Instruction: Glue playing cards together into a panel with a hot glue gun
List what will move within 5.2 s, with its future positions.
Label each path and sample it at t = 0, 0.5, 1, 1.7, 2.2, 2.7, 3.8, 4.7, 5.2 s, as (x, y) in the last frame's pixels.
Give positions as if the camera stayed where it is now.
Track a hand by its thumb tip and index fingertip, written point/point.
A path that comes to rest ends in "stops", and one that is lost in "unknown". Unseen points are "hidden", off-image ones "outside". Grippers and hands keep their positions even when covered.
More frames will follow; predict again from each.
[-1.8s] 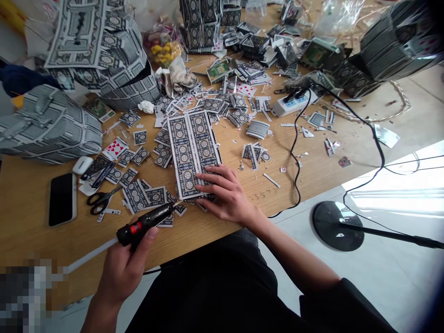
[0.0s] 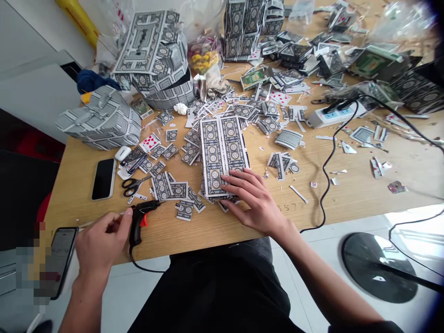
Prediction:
left hand: (131, 211)/(124, 227) (212, 201)/(218, 187) (211, 199)/(219, 192) stops

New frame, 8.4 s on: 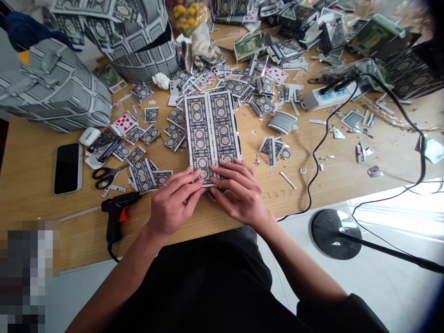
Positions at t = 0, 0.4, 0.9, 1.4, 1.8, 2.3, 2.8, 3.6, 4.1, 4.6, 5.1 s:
flat playing-card panel: (212, 137) (212, 137) (212, 137) (212, 137) (212, 138) (212, 138) (214, 139) (209, 138) (212, 135) (211, 130) (210, 126)
left hand: (199, 188)/(207, 183) (200, 188)/(207, 183) (200, 188)/(206, 183) (199, 188)/(206, 183) (199, 188)/(205, 184) (200, 187)/(206, 183) (199, 187)/(205, 185) (196, 186)/(204, 182) (195, 183)/(204, 179) (196, 179)/(204, 173) (196, 175)/(202, 170)
right hand: (214, 188)/(208, 183) (213, 188)/(208, 183) (213, 188)/(209, 183) (213, 188)/(209, 183) (213, 188)/(210, 183) (213, 188)/(209, 183) (213, 190)/(209, 186) (212, 189)/(206, 184) (211, 186)/(206, 180) (212, 182)/(206, 175) (211, 178)/(207, 172)

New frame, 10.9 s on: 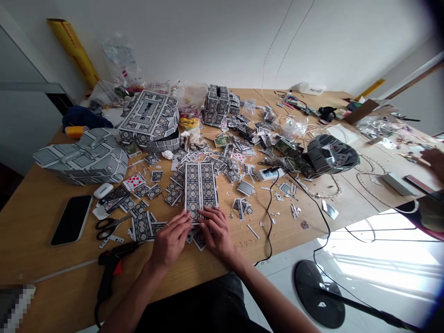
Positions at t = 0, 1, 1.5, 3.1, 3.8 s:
black hot glue gun: (112, 258) (112, 258) (112, 258) (112, 260) (97, 267)
left hand: (189, 225)/(195, 222) (189, 225)/(195, 222) (189, 225)/(195, 222) (123, 267)/(105, 276) (122, 263)/(120, 273)
right hand: (202, 224)/(197, 222) (198, 226)/(196, 222) (199, 224)/(196, 223) (211, 225)/(211, 212) (211, 232)/(217, 205)

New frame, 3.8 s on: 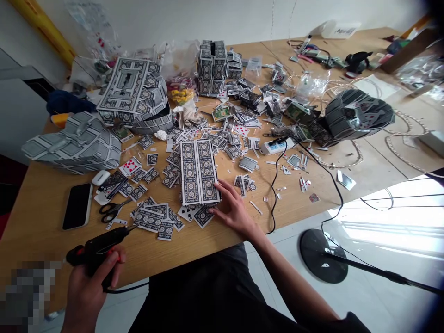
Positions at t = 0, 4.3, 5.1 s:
black hot glue gun: (96, 250) hidden (124, 232)

